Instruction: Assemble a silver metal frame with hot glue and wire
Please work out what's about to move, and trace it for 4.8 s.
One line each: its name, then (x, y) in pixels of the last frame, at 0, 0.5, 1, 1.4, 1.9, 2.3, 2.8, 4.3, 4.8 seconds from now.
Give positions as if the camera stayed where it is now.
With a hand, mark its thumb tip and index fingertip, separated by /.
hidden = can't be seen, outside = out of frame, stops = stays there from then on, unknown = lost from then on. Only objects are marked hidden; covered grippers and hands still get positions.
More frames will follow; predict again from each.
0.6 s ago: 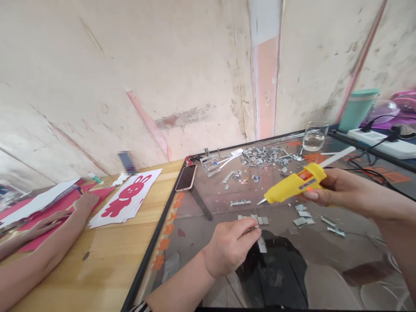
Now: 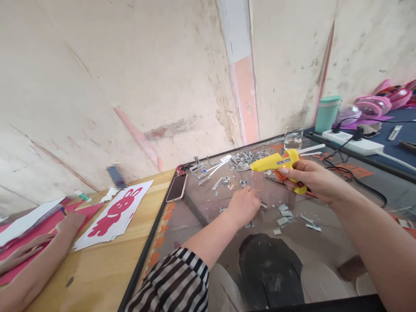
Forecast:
yellow hot glue gun: (278, 163) (267, 175) (256, 186) (253, 189) (255, 188) (256, 187) stops
left hand: (255, 203)/(254, 205) (225, 211)/(225, 206) (228, 209)/(228, 208) (232, 208)/(231, 204) (233, 205)/(230, 204) (228, 199)/(230, 203) (229, 202)/(228, 201) stops
right hand: (280, 169)/(282, 177) (271, 183)/(274, 188) (261, 194)/(268, 194) (258, 196)/(270, 199) (260, 194)/(274, 198) (261, 195)/(276, 199) (261, 196)/(277, 199) (261, 196)/(277, 200) (263, 196)/(274, 197)

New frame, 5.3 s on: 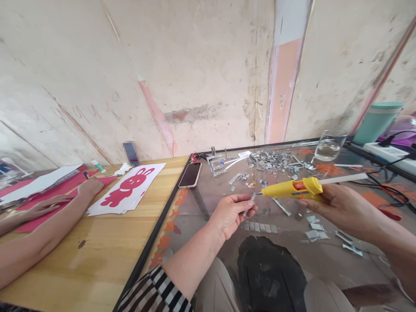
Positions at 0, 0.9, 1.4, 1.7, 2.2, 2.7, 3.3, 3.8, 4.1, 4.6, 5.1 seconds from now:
yellow hot glue gun: (294, 188) (297, 187) (318, 180) (329, 177) (332, 185) stops
silver metal strip: (281, 206) (281, 206) (281, 206) (281, 206) (280, 205) (276, 198) (270, 199) (269, 201) stops
silver metal strip: (250, 205) (249, 204) (244, 200) (240, 199) (245, 202) (249, 203) (254, 206) stops
left hand: (255, 203)/(252, 198) (254, 202)/(252, 198) (248, 197)/(246, 195) (245, 196)/(242, 194) (251, 200)/(245, 197) (254, 205)/(250, 201) (255, 206)/(254, 204) stops

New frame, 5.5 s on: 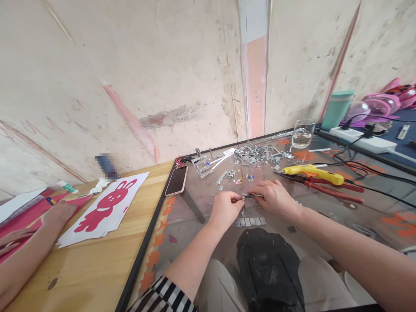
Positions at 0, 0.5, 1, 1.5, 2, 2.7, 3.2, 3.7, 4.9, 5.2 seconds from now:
left hand: (243, 203)/(245, 203) (244, 203)/(246, 206) (245, 203)/(246, 210) (245, 203)/(247, 209) (245, 203)/(247, 210) (230, 197)/(231, 200) (233, 199)/(230, 205) unknown
right hand: (256, 195)/(249, 195) (256, 194)/(246, 194) (258, 194)/(246, 194) (256, 194)/(246, 196) (256, 194)/(246, 195) (266, 187)/(261, 184) (271, 185)/(270, 187) stops

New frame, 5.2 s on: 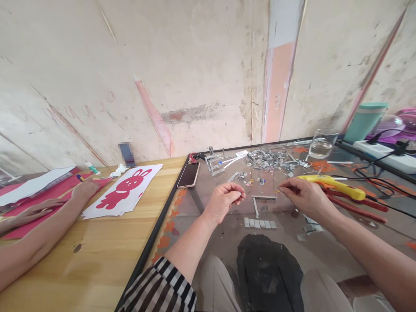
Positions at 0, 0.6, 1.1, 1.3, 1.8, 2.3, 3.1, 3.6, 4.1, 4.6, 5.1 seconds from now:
left hand: (242, 193)/(243, 192) (261, 201)/(256, 202) (263, 206)/(261, 209) (265, 209)/(263, 212) (259, 197)/(257, 203) (234, 184)/(236, 184) (219, 182)/(222, 182) (239, 190)/(235, 198) (260, 210)/(253, 210) (259, 213)/(254, 207) (257, 211)/(256, 205)
right hand: (283, 189)/(281, 190) (272, 199)/(270, 195) (265, 207)/(268, 212) (267, 205)/(272, 214) (279, 185)/(283, 197) (293, 174)/(300, 192) (291, 183)/(283, 177) (281, 188)/(277, 188) (276, 194)/(271, 195) (267, 196)/(262, 197) (268, 196)/(260, 197)

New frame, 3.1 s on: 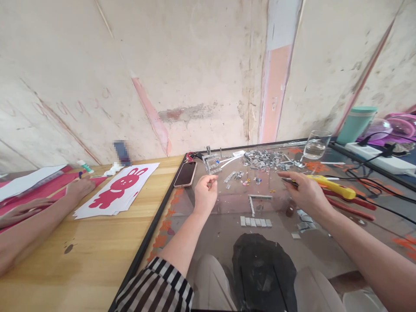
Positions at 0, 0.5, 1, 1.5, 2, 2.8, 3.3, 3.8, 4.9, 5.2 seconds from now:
left hand: (216, 181)/(219, 181) (236, 189)/(232, 198) (256, 209)/(249, 209) (254, 212)/(250, 206) (253, 210)/(252, 204) (253, 209)/(251, 202) (238, 196)/(239, 200) (240, 196)/(238, 203) (241, 204)/(241, 209) (241, 206)/(241, 210)
right hand: (286, 183)/(279, 177) (276, 187)/(272, 187) (271, 193)/(267, 194) (263, 195)/(258, 197) (263, 195)/(256, 196) (263, 194)/(255, 194) (279, 188)/(271, 186) (279, 191)/(272, 189) (279, 192)/(271, 189) (288, 184)/(281, 179)

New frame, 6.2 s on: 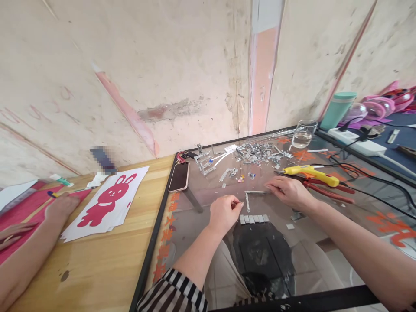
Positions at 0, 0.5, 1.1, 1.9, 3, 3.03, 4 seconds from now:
left hand: (240, 204)/(240, 206) (240, 203)/(239, 206) (240, 202)/(240, 207) (250, 210)/(248, 203) (247, 210)/(247, 201) stops
right hand: (269, 187)/(265, 189) (267, 192)/(264, 190) (267, 192)/(262, 192) (265, 192)/(260, 192) (278, 172)/(269, 168) (277, 172)/(267, 169) (260, 190)/(245, 190)

